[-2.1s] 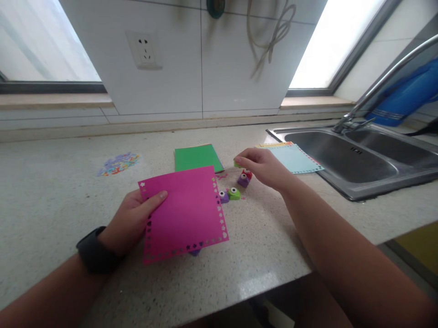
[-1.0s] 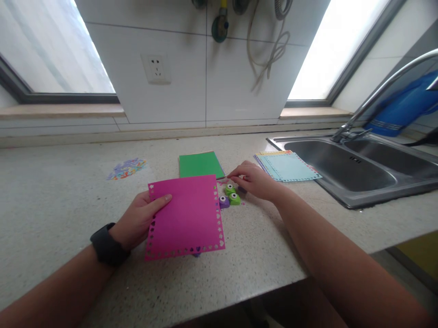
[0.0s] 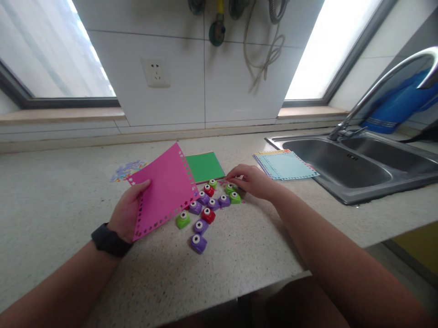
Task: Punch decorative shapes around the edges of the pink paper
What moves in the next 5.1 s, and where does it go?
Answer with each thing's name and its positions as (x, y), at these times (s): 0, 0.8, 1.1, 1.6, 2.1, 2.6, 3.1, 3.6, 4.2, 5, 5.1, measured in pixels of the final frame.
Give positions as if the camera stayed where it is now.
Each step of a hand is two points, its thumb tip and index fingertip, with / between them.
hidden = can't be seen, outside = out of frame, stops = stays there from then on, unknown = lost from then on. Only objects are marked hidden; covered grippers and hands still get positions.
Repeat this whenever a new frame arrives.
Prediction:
pink paper sheet: (164, 190) (178, 202) (187, 215) (191, 217) (190, 217) (190, 219) stops
purple craft punch: (224, 200) (231, 170) (230, 166) (228, 173) (226, 176) (224, 179) (219, 185) stops
left hand: (154, 185)/(161, 184) (167, 190)/(168, 187) (177, 196)/(177, 194) (184, 202)/(183, 199) (181, 200)/(183, 198) (182, 201)/(182, 202) stops
right hand: (231, 180)/(226, 182) (230, 173)/(230, 167) (233, 162)/(233, 162) (227, 179)/(226, 168) (223, 185)/(223, 171) (220, 183)/(218, 178) (217, 184)/(215, 190) (215, 186)/(218, 193) stops

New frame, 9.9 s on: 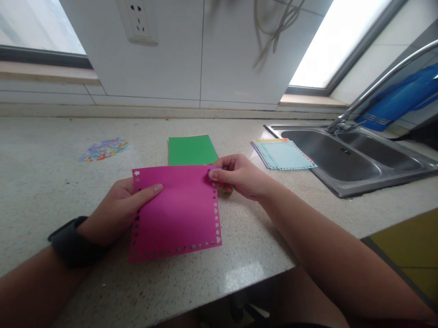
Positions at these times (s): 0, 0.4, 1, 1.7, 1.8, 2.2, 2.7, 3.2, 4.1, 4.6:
purple craft punch: (212, 174) (212, 173) (213, 173) (212, 173) (212, 174) (212, 173) (211, 174) (211, 175) (233, 152) (230, 168)
right hand: (207, 175)/(213, 180) (207, 173)/(214, 180) (206, 173)/(214, 180) (207, 172)/(214, 179) (207, 172)/(214, 179) (207, 172)/(214, 179) (207, 173)/(214, 180) (206, 176)/(213, 179) (231, 147)/(230, 156) (222, 162)/(224, 166)

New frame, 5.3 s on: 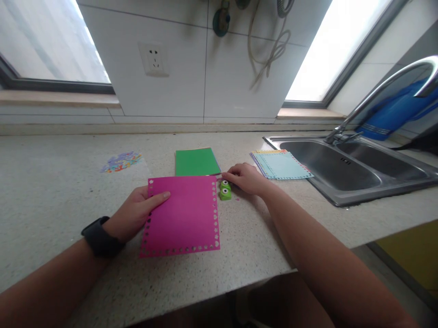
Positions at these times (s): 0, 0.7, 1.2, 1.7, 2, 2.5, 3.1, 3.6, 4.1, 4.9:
pink paper sheet: (181, 215) (181, 214) (181, 215) (181, 230) (180, 230) (189, 165) (165, 179) (162, 182) (160, 169) (155, 167)
purple craft punch: hidden hidden hidden hidden hidden (207, 199) (206, 200) (206, 200) (210, 177) (204, 182)
left hand: (173, 195)/(178, 196) (173, 194)/(177, 195) (172, 195)/(178, 193) (176, 204)/(180, 204) (170, 194)/(173, 198) (154, 178)/(162, 183) (177, 201)/(172, 203) (176, 189)/(169, 210) (172, 188)/(172, 214) (167, 190)/(166, 202)
right hand: (222, 175)/(227, 182) (224, 174)/(228, 180) (232, 168)/(230, 169) (208, 179)/(207, 182) (205, 200)/(202, 195) (211, 173)/(215, 168) (193, 195)/(196, 190) (207, 207)/(206, 200) (206, 184)/(212, 173) (203, 192)/(203, 175)

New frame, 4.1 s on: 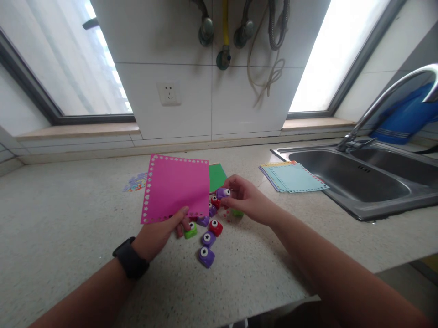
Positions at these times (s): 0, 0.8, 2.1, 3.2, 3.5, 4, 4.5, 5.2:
pink paper sheet: (177, 188) (173, 186) (182, 188) (177, 198) stops
purple craft punch: (223, 194) (218, 200) (213, 204) (209, 207) stops
left hand: (188, 206)/(189, 231) (184, 208)/(183, 219) (190, 210)/(182, 227) (192, 208)/(181, 227) (193, 206)/(186, 227) (193, 203)/(191, 226) stops
right hand: (220, 201)/(225, 190) (218, 209)/(217, 192) (210, 209)/(209, 205) (206, 206)/(208, 210) (206, 206)/(207, 209) (205, 209)/(205, 211) stops

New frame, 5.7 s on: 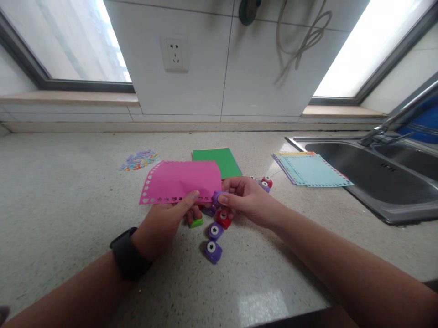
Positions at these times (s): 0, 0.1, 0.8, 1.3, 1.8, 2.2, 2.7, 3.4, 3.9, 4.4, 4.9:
pink paper sheet: (182, 182) (182, 183) (182, 183) (184, 184) (182, 182) (177, 180) (187, 172) (204, 181) (211, 173) (209, 186) (207, 185)
purple craft punch: (219, 199) (219, 198) (219, 200) (223, 201) (227, 197) (238, 196) (236, 205) (241, 207) (241, 207) hidden hidden
left hand: (199, 190)/(199, 216) (200, 191)/(200, 216) (200, 191)/(200, 215) (202, 193)/(203, 217) (199, 193)/(201, 217) (190, 192)/(198, 214) (192, 202)/(198, 220) (202, 208)/(199, 232) (202, 206)/(202, 215) (206, 223)/(214, 213) (205, 218)/(216, 204)
right hand: (216, 200)/(219, 199) (215, 199)/(221, 199) (216, 201)/(221, 200) (214, 209)/(224, 199) (224, 198)/(227, 197) (234, 201)/(236, 197) (236, 211)/(234, 208) (234, 188)/(229, 185) (237, 177)/(238, 182) (232, 186)/(234, 190) (230, 188)/(228, 191)

